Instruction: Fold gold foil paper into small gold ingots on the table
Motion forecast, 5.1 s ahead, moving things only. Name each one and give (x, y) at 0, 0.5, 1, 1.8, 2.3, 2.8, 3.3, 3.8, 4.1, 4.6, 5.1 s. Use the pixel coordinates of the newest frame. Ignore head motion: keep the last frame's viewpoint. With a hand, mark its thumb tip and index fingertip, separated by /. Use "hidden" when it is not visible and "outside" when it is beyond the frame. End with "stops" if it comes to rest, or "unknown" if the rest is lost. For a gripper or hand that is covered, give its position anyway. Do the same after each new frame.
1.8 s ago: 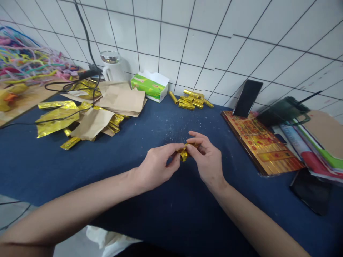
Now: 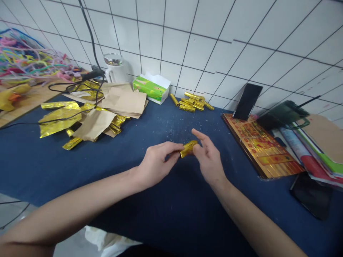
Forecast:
folded gold foil ingot: (188, 148) (187, 144) (183, 143) (182, 146) (180, 150) (181, 151) (182, 149) (179, 148) (178, 147) (179, 141) (181, 141)
left hand: (178, 153)/(185, 150) (182, 150)/(183, 141) (180, 144)/(178, 139) (181, 147)/(180, 144) (182, 150)/(182, 149) (181, 150)/(182, 149) (182, 153)/(180, 146) (179, 147)/(177, 144) (175, 141)/(175, 141) (177, 144)/(174, 137) (176, 141)/(170, 140)
right hand: (192, 145)/(193, 131) (196, 143)/(195, 137) (195, 144)/(191, 140) (190, 149)/(188, 142) (186, 152)/(183, 149) (184, 154)/(183, 148) (185, 154)/(183, 148) (186, 151)/(184, 148) (189, 147)/(185, 145) (191, 146)/(188, 143) (189, 148)/(188, 142)

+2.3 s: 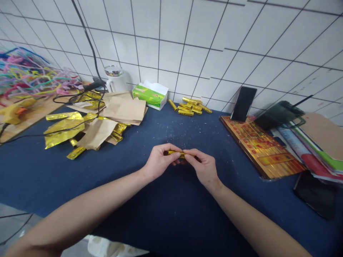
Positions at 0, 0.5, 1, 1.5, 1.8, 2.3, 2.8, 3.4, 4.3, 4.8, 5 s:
folded gold foil ingot: (180, 154) (181, 156) (182, 154) (180, 152) (179, 151) (179, 145) (181, 145) (182, 149) (178, 140) (180, 143) (183, 144)
left hand: (182, 154)/(182, 153) (181, 154)/(182, 154) (183, 158)/(181, 151) (179, 151)/(177, 149) (175, 146)/(176, 146) (177, 149)/(175, 142) (176, 146)/(170, 145) (179, 150)/(177, 152) (170, 139)/(167, 141) (173, 142)/(169, 145) (176, 144)/(171, 148)
right hand: (186, 156)/(183, 153) (185, 159)/(184, 152) (185, 158)/(183, 152) (186, 155)/(185, 152) (189, 151)/(185, 149) (191, 151)/(188, 147) (189, 152)/(188, 146) (189, 152)/(186, 149) (194, 149)/(195, 143) (193, 149)/(192, 149) (192, 150)/(188, 148)

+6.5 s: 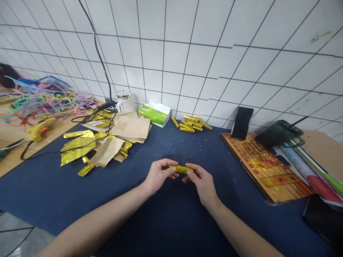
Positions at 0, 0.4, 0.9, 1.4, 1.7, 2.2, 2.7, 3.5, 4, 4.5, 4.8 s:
folded gold foil ingot: (182, 169) (179, 170) (181, 166) (181, 164) (179, 159) (187, 147) (188, 153) (191, 143) (197, 126) hidden hidden
left hand: (178, 167)/(178, 164) (177, 165)/(175, 164) (171, 158)/(170, 159) (178, 174)/(178, 173) (178, 176)/(180, 176) (178, 159)/(173, 146) (185, 149)/(184, 146) (181, 149)/(178, 147) (182, 154)/(183, 155) (176, 149)/(179, 148) (151, 137)/(141, 129)
right hand: (188, 170)/(186, 165) (186, 171)/(185, 169) (188, 169)/(187, 166) (187, 169)/(185, 169) (185, 162)/(186, 164) (194, 151)/(193, 149) (195, 156)/(193, 155) (199, 147)/(198, 147) (199, 126)/(200, 125) (187, 152)/(186, 154) (187, 152)/(186, 155)

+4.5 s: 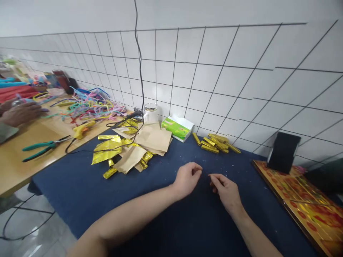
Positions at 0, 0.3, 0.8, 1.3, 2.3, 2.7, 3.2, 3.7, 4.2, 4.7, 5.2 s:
brown-backed gold foil sheet: (154, 138) (156, 139) (193, 178) (203, 191) (209, 187) (210, 188) stops
stack of brown-backed foil sheets: (155, 144) (155, 142) (170, 160) (174, 159) (152, 143) stops
left hand: (199, 171)/(202, 170) (171, 152)/(163, 142) (210, 198)/(212, 196) (184, 162)/(184, 147) (195, 199)/(196, 203) (195, 199)/(197, 203) (192, 193)/(195, 192) (191, 189)/(190, 189) (191, 189)/(190, 187) (192, 190)/(193, 183) (203, 216)/(210, 203)
right hand: (211, 177)/(208, 178) (210, 177)/(209, 180) (212, 176)/(209, 178) (216, 181)/(213, 179) (231, 204)/(227, 195) (227, 215)/(221, 215) (227, 207)/(223, 209) (226, 205)/(224, 207) (225, 204)/(224, 205) stops

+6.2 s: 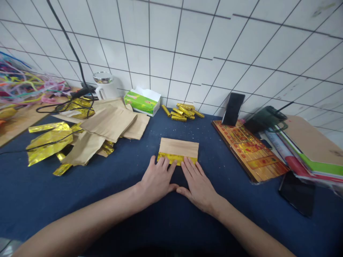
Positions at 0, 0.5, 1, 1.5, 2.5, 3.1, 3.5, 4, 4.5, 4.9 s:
brown-backed gold foil sheet: (178, 152) (179, 152) (179, 151) (179, 152) (179, 152) (183, 158) (183, 160) (183, 161) (186, 167) (188, 169)
left hand: (179, 185)/(177, 161) (173, 177)/(164, 152) (187, 194)/(188, 161) (178, 186)/(176, 158) (179, 187)/(177, 158) (179, 169)/(173, 147) (179, 164)/(179, 145) (176, 168)/(178, 156) (179, 176)/(184, 160) (179, 176)/(185, 160)
right hand: (176, 189)/(180, 164) (175, 187)/(181, 164) (179, 186)/(181, 163) (186, 186)/(191, 164) (180, 181)/(184, 161) (173, 201)/(173, 175) (171, 210)/(167, 181) (173, 196)/(166, 185) (186, 166)/(179, 165) (181, 144)/(184, 148)

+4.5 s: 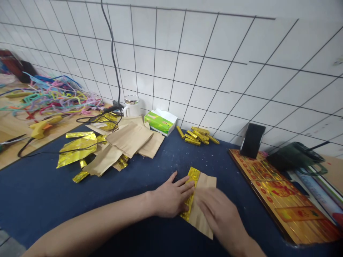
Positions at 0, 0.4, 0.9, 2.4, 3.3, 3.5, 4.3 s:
brown-backed gold foil sheet: (199, 200) (201, 203) (194, 187) (193, 176) (188, 179) (195, 182) (196, 183)
left hand: (190, 209)/(197, 190) (191, 209)/(198, 190) (182, 176)/(181, 181) (199, 208)/(197, 178) (220, 218)/(214, 180) (201, 208)/(200, 176) (190, 203)/(193, 177)
right hand: (201, 200)/(192, 195) (194, 171)/(197, 175) (210, 169)/(210, 173) (192, 186)/(194, 170) (195, 196)/(195, 176) (194, 193)/(199, 174) (182, 190)/(187, 170)

